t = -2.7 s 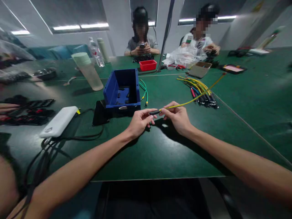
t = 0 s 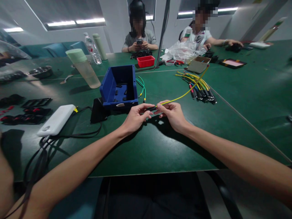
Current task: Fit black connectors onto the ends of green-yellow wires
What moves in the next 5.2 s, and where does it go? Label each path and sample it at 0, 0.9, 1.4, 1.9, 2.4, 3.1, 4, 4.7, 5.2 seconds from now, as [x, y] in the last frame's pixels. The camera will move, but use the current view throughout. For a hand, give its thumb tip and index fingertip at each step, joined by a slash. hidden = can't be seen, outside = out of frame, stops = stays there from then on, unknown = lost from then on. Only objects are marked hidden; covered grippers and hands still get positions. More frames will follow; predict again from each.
green-yellow wire: [187, 92] [190, 91] [193, 88] [184, 90] [183, 90] [172, 84] [173, 79] [179, 75] [190, 64]
black connector sleeve: [152, 108] [151, 111] [152, 111] [153, 111] [155, 111] hidden [157, 109] [174, 100] [188, 91]
left hand: [152, 113]/[155, 107] [153, 114]/[156, 110] [156, 115]/[156, 110] [153, 114]/[154, 113] [153, 115]/[154, 116] [152, 116]/[152, 118] [133, 97]/[133, 96] [135, 99]/[127, 103] [133, 99]/[131, 101]
right hand: [156, 106]/[156, 107] [152, 108]/[155, 101] [152, 111]/[156, 102] [155, 109]/[158, 99] [155, 108]/[159, 96] [153, 110]/[156, 99] [158, 104]/[163, 90] [174, 97]/[175, 86] [188, 90]/[187, 81]

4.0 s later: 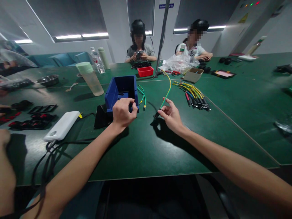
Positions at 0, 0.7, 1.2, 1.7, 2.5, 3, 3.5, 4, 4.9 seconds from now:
green-yellow wire: [170, 89] [175, 86] [185, 76] [191, 80] [199, 85] [197, 87] [196, 87] hidden hidden
black connector sleeve: [156, 115] [172, 107] [184, 99] hidden hidden hidden hidden hidden hidden
left hand: [135, 105]/[135, 104] [137, 106]/[129, 110] [135, 106]/[133, 108] [130, 104]/[133, 102] [134, 107]/[134, 106] [135, 106]/[137, 104] [134, 104]/[134, 106] stops
right hand: [158, 111]/[162, 98] [172, 104]/[172, 94] [184, 98]/[183, 90] unknown

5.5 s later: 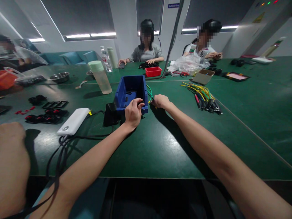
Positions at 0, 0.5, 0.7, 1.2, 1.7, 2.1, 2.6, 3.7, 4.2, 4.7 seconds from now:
green-yellow wire: [151, 94] [150, 92] [151, 93] [152, 94] [153, 95] [155, 90] [163, 85] [159, 82] [162, 82] [167, 82]
left hand: [143, 103]/[142, 101] [144, 104]/[143, 101] [144, 104]/[143, 101] [145, 104]/[142, 101] [145, 105]/[142, 101] [144, 104]/[143, 101] [147, 105]/[145, 105] [149, 106]/[146, 108] stops
right hand: [152, 103]/[155, 102] [149, 102]/[154, 107] [149, 99]/[152, 103] [150, 103]/[152, 104] [153, 106]/[155, 108] [153, 92]/[154, 95] [163, 86]/[158, 92] [159, 84]/[154, 90] [162, 85]/[158, 93] [167, 85]/[161, 93]

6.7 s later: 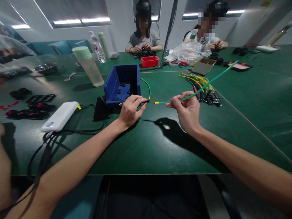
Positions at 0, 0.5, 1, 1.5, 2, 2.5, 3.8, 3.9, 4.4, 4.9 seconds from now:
green-yellow wire: [197, 92] [204, 91] [202, 91] [203, 90] [191, 99] [192, 99] [201, 96] stops
black connector sleeve: [146, 102] [148, 104] [150, 105] [150, 107] [152, 109] [152, 110] [159, 109] stops
left hand: [146, 105]/[148, 102] [149, 107]/[150, 104] [150, 109]/[152, 107] [150, 110]/[152, 108] [152, 112]/[154, 111] [155, 112]/[156, 111] [158, 113]/[158, 107] [159, 113]/[158, 107] [159, 114]/[159, 108] [160, 114]/[161, 108]
right hand: [173, 99]/[182, 99] [174, 98]/[183, 100] [172, 100]/[181, 101] [171, 101]/[179, 102] [161, 108]/[166, 107] [162, 108]/[167, 106] [163, 107]/[167, 107] [162, 108]/[167, 108] stops

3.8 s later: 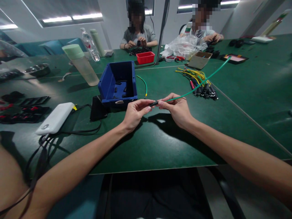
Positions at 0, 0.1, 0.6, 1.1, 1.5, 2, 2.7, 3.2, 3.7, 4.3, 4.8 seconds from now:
green-yellow wire: [195, 89] [196, 89] [195, 88] [195, 89] [201, 84] [202, 76] [193, 71] [186, 73] [181, 75] [172, 73] [172, 76]
black connector sleeve: [154, 104] [154, 104] [154, 104] [153, 105] [154, 105] [154, 105] [157, 105] [157, 107] [155, 106] [158, 104] [166, 104]
left hand: [154, 108]/[153, 102] [154, 108]/[154, 103] [155, 109]/[155, 103] [156, 110]/[157, 103] [154, 108]/[154, 105] [154, 108]/[154, 107] [155, 110]/[155, 110] [155, 110]/[157, 111] [154, 110]/[155, 111] [134, 94]/[131, 95] [134, 95]/[127, 100]
right hand: [158, 102]/[163, 102] [158, 103]/[162, 103] [157, 103]/[162, 103] [156, 103]/[161, 104] [155, 103]/[161, 104] [156, 103]/[164, 99] [158, 101]/[167, 92] [158, 102]/[164, 94] [156, 101]/[161, 97] [156, 101]/[159, 90] [164, 101]/[167, 87]

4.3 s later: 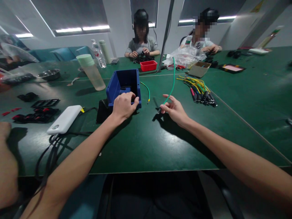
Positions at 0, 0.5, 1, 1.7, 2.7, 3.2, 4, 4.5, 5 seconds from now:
green-yellow wire: [174, 82] [174, 84] [203, 88] [211, 72] [200, 82] hidden hidden hidden hidden
black connector sleeve: [161, 109] [168, 109] [195, 113] [220, 94] [211, 96] hidden hidden hidden hidden
left hand: [139, 99]/[136, 100] [139, 100]/[132, 105] [136, 98]/[133, 100] [135, 98]/[134, 98] [134, 98]/[135, 96] [134, 98]/[136, 96] [132, 96]/[134, 95] [144, 107]/[149, 105] [150, 115]/[153, 115]
right hand: [159, 106]/[162, 96] [167, 106]/[169, 94] [193, 110]/[195, 98] [217, 93]/[216, 82] [211, 95]/[209, 88] [209, 94]/[208, 88] [164, 95]/[167, 100] [146, 97]/[152, 99] [152, 99]/[155, 99]

